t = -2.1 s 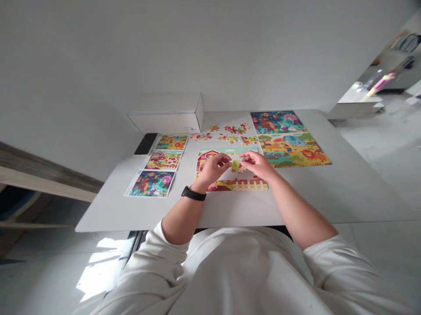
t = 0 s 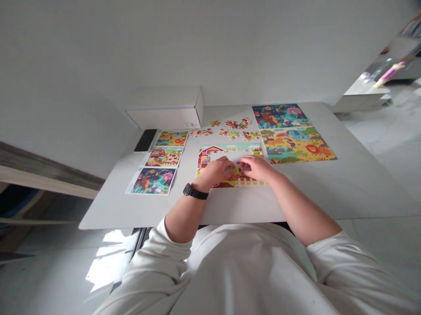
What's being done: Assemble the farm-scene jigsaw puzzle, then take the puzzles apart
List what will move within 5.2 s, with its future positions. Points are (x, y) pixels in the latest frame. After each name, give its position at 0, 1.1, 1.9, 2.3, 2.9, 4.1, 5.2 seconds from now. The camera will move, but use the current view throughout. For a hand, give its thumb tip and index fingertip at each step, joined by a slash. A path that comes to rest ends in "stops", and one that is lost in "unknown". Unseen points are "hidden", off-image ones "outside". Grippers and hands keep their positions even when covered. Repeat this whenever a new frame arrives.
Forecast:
left hand: (232, 174)/(234, 169) (230, 167)/(234, 166) (217, 158)/(221, 156) (211, 158)/(216, 154) (208, 159)/(213, 151) (205, 157)/(209, 152) (203, 155)/(208, 156)
right hand: (243, 170)/(237, 165) (246, 162)/(241, 158) (246, 163)/(242, 161) (245, 164)/(240, 163) (250, 156)/(246, 152) (259, 161)/(253, 155) (201, 135)/(198, 135)

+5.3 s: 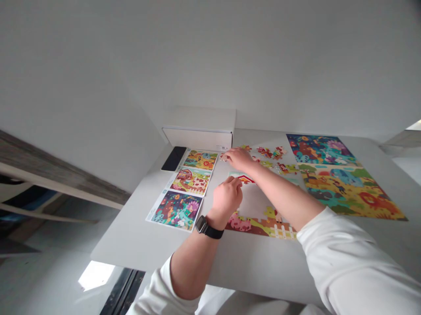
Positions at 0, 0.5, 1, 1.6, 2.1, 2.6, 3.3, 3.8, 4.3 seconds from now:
cream puzzle piece with brown spots: (225, 157) (224, 158) (225, 158) (253, 153) (307, 186) (290, 199) (286, 209) stops
left hand: (236, 186)/(241, 188) (237, 187)/(242, 188) (237, 187)/(244, 188) (239, 186)/(246, 184) (281, 182)/(273, 174) (288, 199)/(280, 194) (280, 202)/(281, 198) (278, 202)/(280, 198) (278, 209)/(282, 205)
right hand: (229, 158)/(225, 157) (223, 161)/(221, 156) (226, 164)/(221, 156) (253, 154)/(257, 154) (310, 191)/(309, 186) (296, 196)/(290, 191) (290, 209)/(287, 207) (289, 210)/(286, 206) (289, 210)/(285, 200)

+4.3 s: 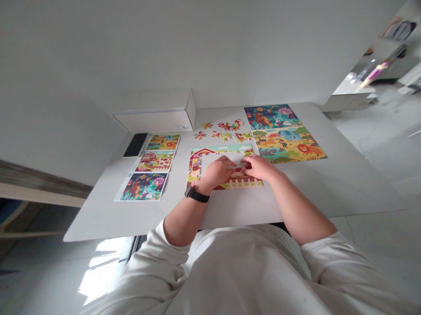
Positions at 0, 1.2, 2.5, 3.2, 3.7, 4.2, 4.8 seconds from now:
left hand: (232, 169)/(236, 167) (234, 173)/(236, 172) (199, 155)/(203, 151) (197, 160)/(203, 154) (199, 156)/(205, 154) (204, 159)/(209, 159) (202, 159)/(205, 162)
right hand: (244, 170)/(240, 163) (247, 170)/(245, 168) (249, 159)/(248, 158) (248, 160)/(246, 159) (257, 149)/(252, 147) (255, 148)/(252, 148) (244, 124)/(240, 122)

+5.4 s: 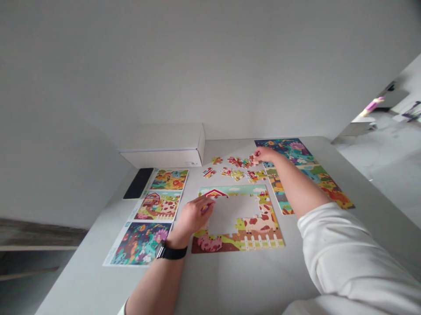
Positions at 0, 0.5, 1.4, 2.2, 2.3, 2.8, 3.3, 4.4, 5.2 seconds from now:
red-brown and cream puzzle piece: (253, 159) (267, 188) (259, 206) (255, 206) stops
left hand: (211, 205)/(215, 205) (223, 202)/(225, 199) (249, 205)/(245, 202) (245, 207)/(247, 203) (242, 205)/(244, 201) (240, 205)/(243, 201) (245, 211)/(248, 205) (246, 219)/(256, 218) (241, 206)/(248, 199)
right hand: (255, 162)/(254, 158) (268, 182)/(270, 178) (262, 195)/(260, 197) (256, 208)/(257, 205) (256, 207)/(257, 205) (258, 209)/(257, 205) (259, 208)/(256, 204) (262, 208)/(258, 207) (264, 206)/(259, 205)

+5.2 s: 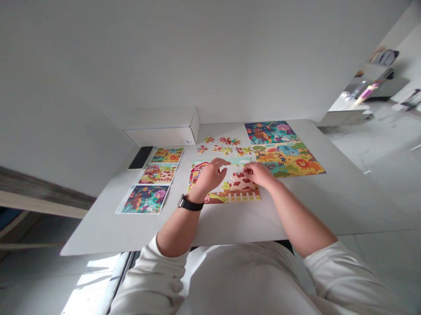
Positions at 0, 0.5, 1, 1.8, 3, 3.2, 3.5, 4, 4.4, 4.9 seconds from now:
green and cream patterned puzzle piece: (218, 149) (218, 149) (218, 149) (220, 151) (228, 170) (228, 172) (228, 175) (228, 175) (228, 177) (230, 180)
left hand: (224, 170)/(231, 165) (202, 170)/(207, 168) (205, 172)/(211, 167) (208, 174)/(213, 166) (225, 172)/(223, 166) (223, 176)/(224, 170) (222, 178)/(225, 173) (222, 178)/(224, 174) (222, 177)/(225, 173) (226, 183)/(230, 184)
right hand: (247, 174)/(243, 174) (247, 170)/(245, 171) (234, 156)/(233, 155) (220, 152)/(221, 149) (229, 170)/(233, 169) (230, 174)/(231, 169) (233, 177)/(230, 172) (234, 177)/(230, 172) (237, 174)/(232, 171) (234, 178)/(231, 176)

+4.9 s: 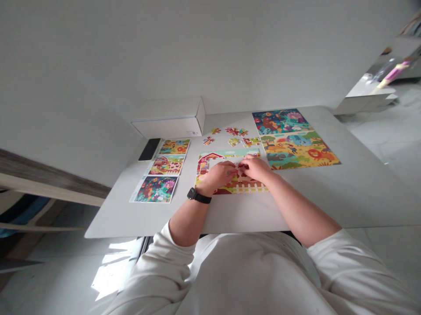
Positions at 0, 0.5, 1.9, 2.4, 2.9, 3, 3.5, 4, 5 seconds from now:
green and red patterned puzzle piece: (247, 141) (247, 141) (247, 141) (247, 141) (246, 140) (246, 141) (243, 137) (234, 160) (230, 159)
left hand: (234, 174)/(238, 175) (234, 176)/(237, 177) (231, 168)/(234, 165) (231, 163)/(231, 158) (208, 148)/(212, 145) (203, 147)/(207, 146) (200, 147)/(200, 144) (235, 164)/(233, 160) (225, 161)/(222, 160)
right hand: (242, 169)/(238, 167) (242, 169)/(238, 168) (254, 159)/(251, 157) (254, 156)/(252, 154) (248, 145)/(243, 138) (248, 146)/(243, 139) (241, 138)/(244, 136) (235, 163)/(238, 158) (236, 159)/(237, 162)

